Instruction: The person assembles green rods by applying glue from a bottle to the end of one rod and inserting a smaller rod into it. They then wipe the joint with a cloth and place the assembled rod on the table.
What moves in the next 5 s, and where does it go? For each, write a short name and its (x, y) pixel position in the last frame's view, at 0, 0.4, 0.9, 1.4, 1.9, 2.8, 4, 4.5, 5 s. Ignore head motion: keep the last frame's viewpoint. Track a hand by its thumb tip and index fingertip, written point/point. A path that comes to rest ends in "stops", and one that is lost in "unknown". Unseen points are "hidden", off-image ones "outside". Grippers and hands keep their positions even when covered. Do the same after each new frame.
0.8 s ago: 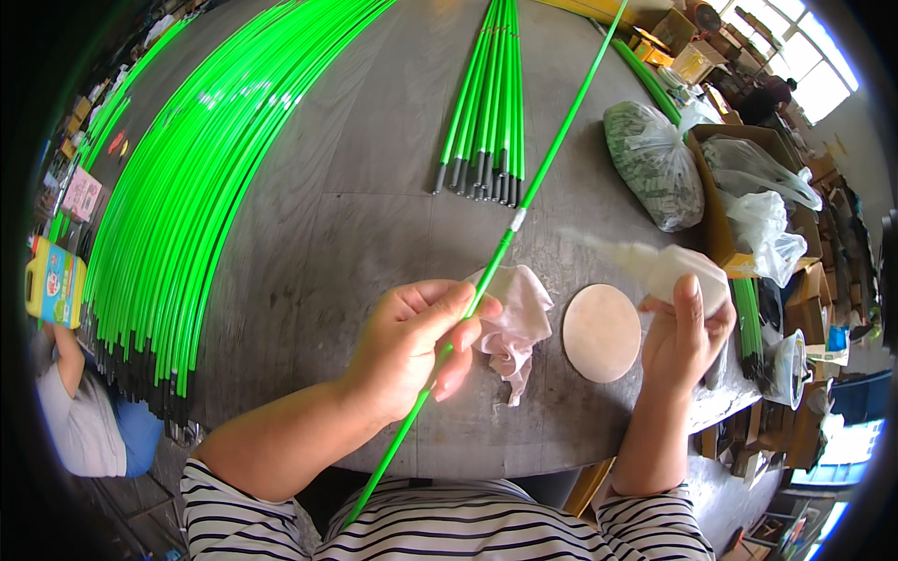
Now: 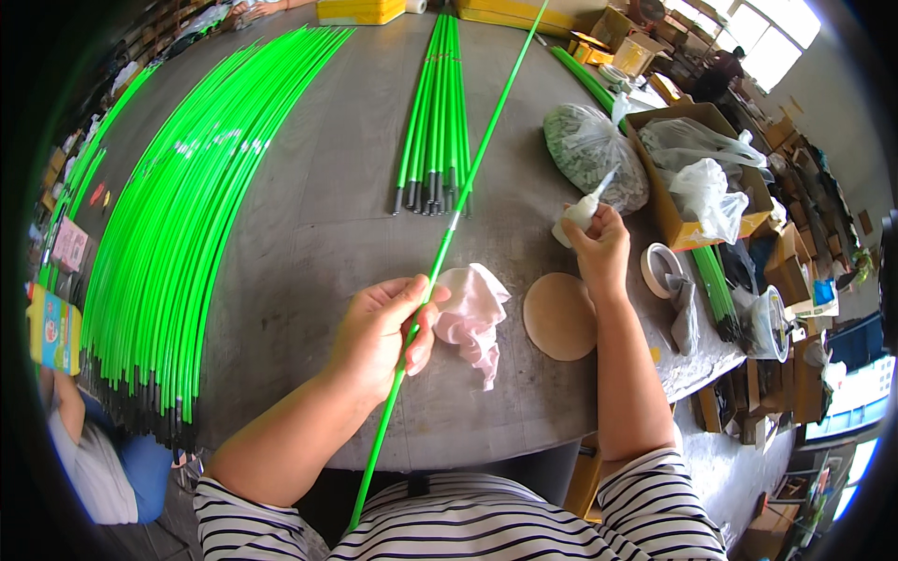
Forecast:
long green rod with silver joint: (453, 222) (461, 224) (506, 277) (511, 279) (510, 283) (491, 287) (495, 297) (502, 306) (512, 330)
left hand: (418, 278)/(442, 297) (429, 284)/(452, 303) (468, 334)/(475, 343) (474, 338)/(479, 349) (476, 339)/(480, 350) (470, 328)/(470, 338) (478, 333)/(466, 380) (471, 325)/(436, 376) (479, 340)/(434, 387)
right hand: (569, 220)/(579, 212) (620, 218)/(639, 202) (534, 263)/(511, 263) (531, 277)/(511, 265) (527, 281)/(512, 271) (510, 283)/(502, 286) (497, 298)/(489, 296) (522, 306)/(500, 280) (525, 330)/(511, 320)

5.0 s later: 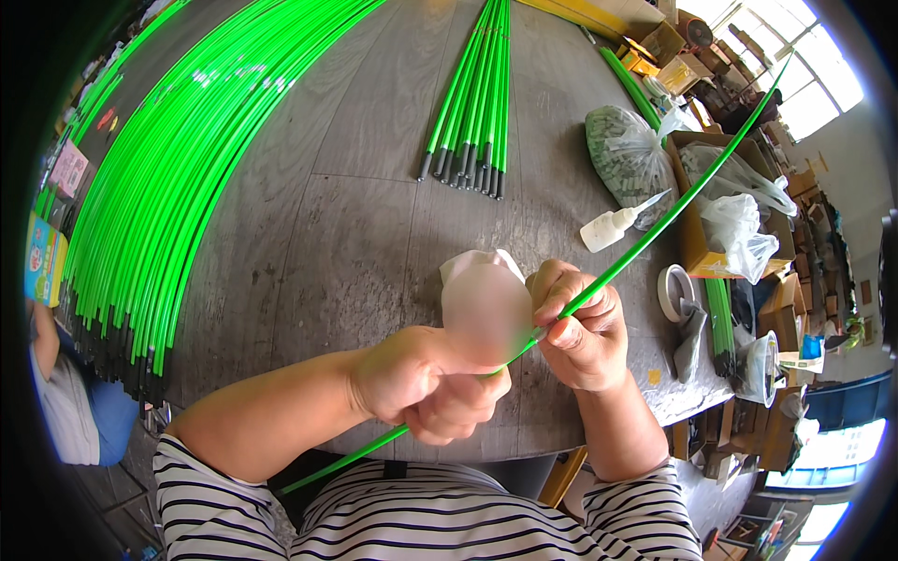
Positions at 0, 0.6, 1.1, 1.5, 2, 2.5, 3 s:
long green rod with silver joint: (542, 332) (532, 303) (496, 250) (505, 255) (520, 267) (537, 296) (545, 295)
pale pink cloth: (485, 297) (485, 297) (485, 297) (494, 290) (502, 271) (495, 284) (495, 287)
left hand: (502, 337)/(442, 381) (512, 341)/(474, 384) (455, 277)/(440, 335) (467, 288)/(458, 344) (493, 320)/(490, 351) (509, 349)/(501, 353) (499, 354)/(498, 362)
right hand: (557, 336)/(543, 321) (526, 304)/(519, 306) (523, 302)/(530, 293) (527, 299)/(512, 289) (566, 295)/(527, 297) (529, 328)/(526, 302) (543, 319)/(537, 305)

